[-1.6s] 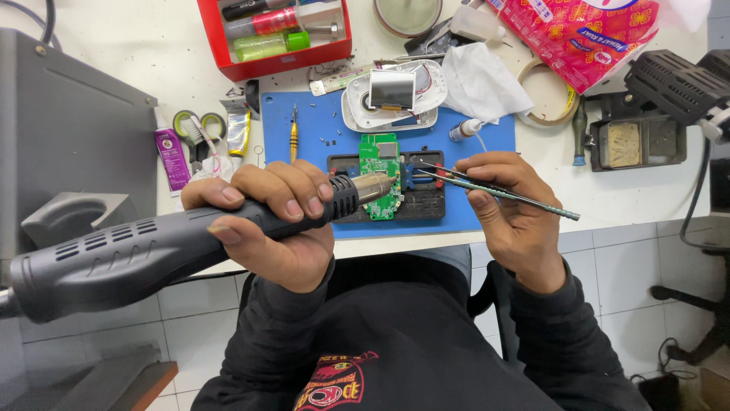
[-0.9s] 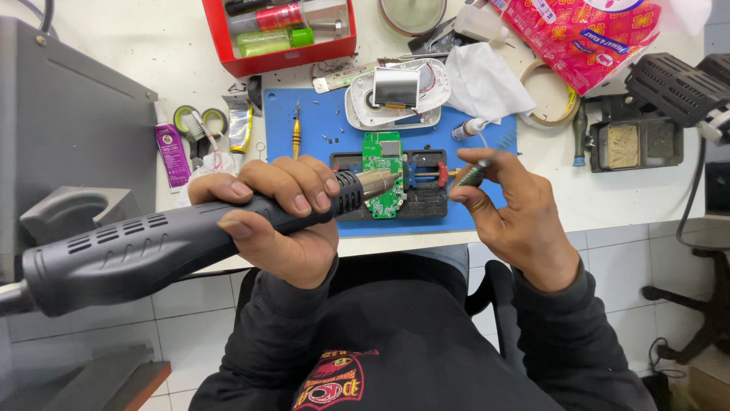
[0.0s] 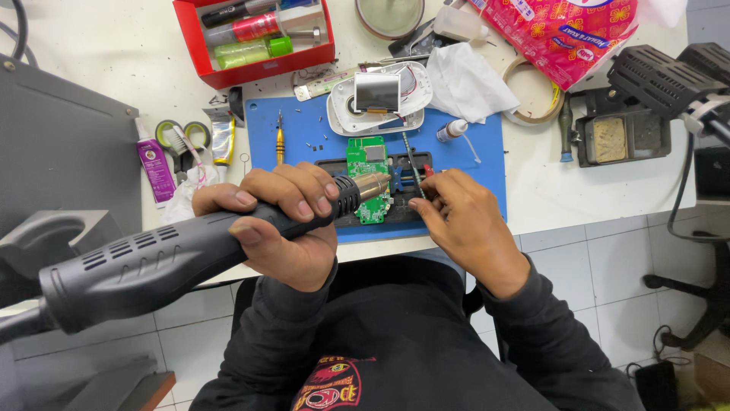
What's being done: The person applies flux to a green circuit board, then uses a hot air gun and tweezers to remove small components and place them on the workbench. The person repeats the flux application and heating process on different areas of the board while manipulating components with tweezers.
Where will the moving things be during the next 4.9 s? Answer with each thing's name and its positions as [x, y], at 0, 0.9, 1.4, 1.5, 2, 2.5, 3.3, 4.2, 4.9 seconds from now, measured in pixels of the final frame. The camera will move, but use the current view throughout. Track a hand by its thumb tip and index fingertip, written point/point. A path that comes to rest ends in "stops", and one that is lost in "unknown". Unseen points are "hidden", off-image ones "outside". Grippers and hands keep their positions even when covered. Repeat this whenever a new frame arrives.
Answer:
left hand: [237, 230]/[248, 206] [242, 233]/[255, 204] [249, 232]/[246, 210] [254, 232]/[251, 213] [269, 226]/[258, 208] [270, 225]/[263, 207] [275, 224]/[266, 206] stops
right hand: [415, 203]/[423, 194] [442, 145]/[451, 125] [429, 185]/[432, 164] [433, 188]/[433, 171] [428, 191]/[428, 183] [421, 192]/[425, 186] [420, 192]/[424, 184] [417, 192]/[419, 185] [431, 181]/[434, 161]

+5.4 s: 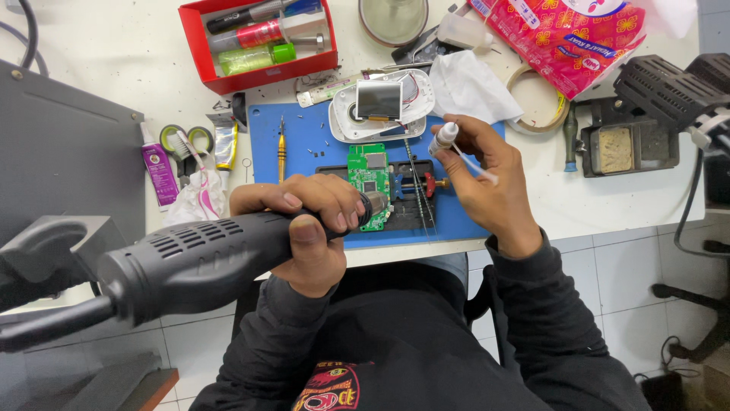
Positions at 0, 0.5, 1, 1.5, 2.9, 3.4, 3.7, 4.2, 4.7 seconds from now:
left hand: [301, 223]/[291, 207] [305, 211]/[293, 199] [306, 222]/[292, 208] [311, 224]/[296, 210] [357, 211]/[328, 197] [389, 203]/[361, 188] [401, 199]/[371, 185] [395, 183]/[371, 171] [411, 177]/[388, 165]
right hand: [436, 152]/[444, 120] [436, 149]/[439, 129] [410, 221]/[428, 189] [429, 218]/[425, 195] [447, 204]/[449, 190] [438, 206]/[440, 192] [434, 212]/[438, 201] stops

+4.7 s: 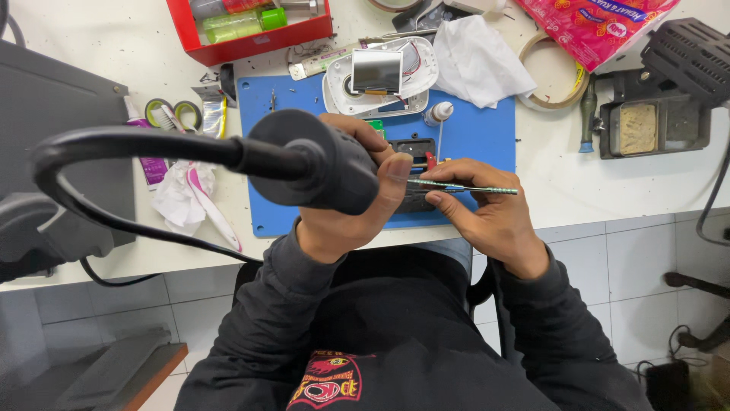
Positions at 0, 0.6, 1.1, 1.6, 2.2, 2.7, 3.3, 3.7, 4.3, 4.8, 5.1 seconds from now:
left hand: [404, 155]/[378, 141] [401, 146]/[378, 163] [403, 137]/[378, 144] [403, 145]/[380, 166] [398, 148]/[367, 136] [392, 150]/[362, 140] [390, 146]/[360, 132] [392, 147]/[362, 133] [392, 147]/[362, 133] [398, 150]/[369, 137] [391, 147]/[359, 133]

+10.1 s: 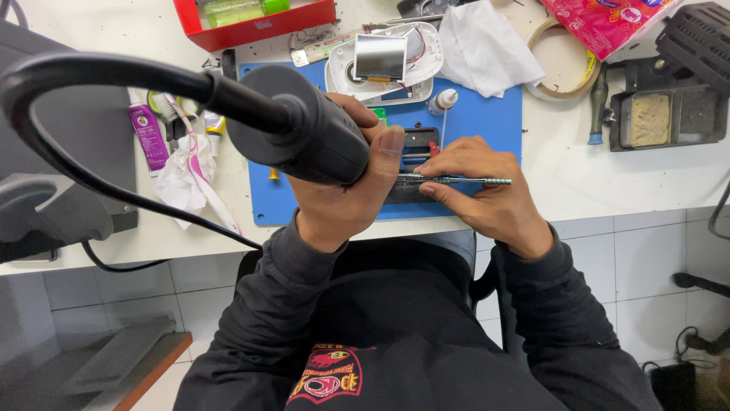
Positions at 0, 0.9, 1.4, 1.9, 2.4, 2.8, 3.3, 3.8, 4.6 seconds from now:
left hand: [397, 133]/[367, 120] [407, 138]/[375, 125] [398, 146]/[367, 130] [391, 150]/[360, 137] [390, 153]/[360, 138] [390, 151]/[360, 138] [391, 154]/[359, 138] [383, 152]/[352, 137] [394, 147]/[360, 130]
right hand: [419, 187]/[421, 176] [465, 179]/[467, 165] [492, 166]/[495, 150] [498, 151]/[502, 139] [486, 142]/[488, 131] [484, 141]/[486, 129] [494, 137]/[498, 130] [475, 173]/[482, 158] [426, 193]/[428, 178]

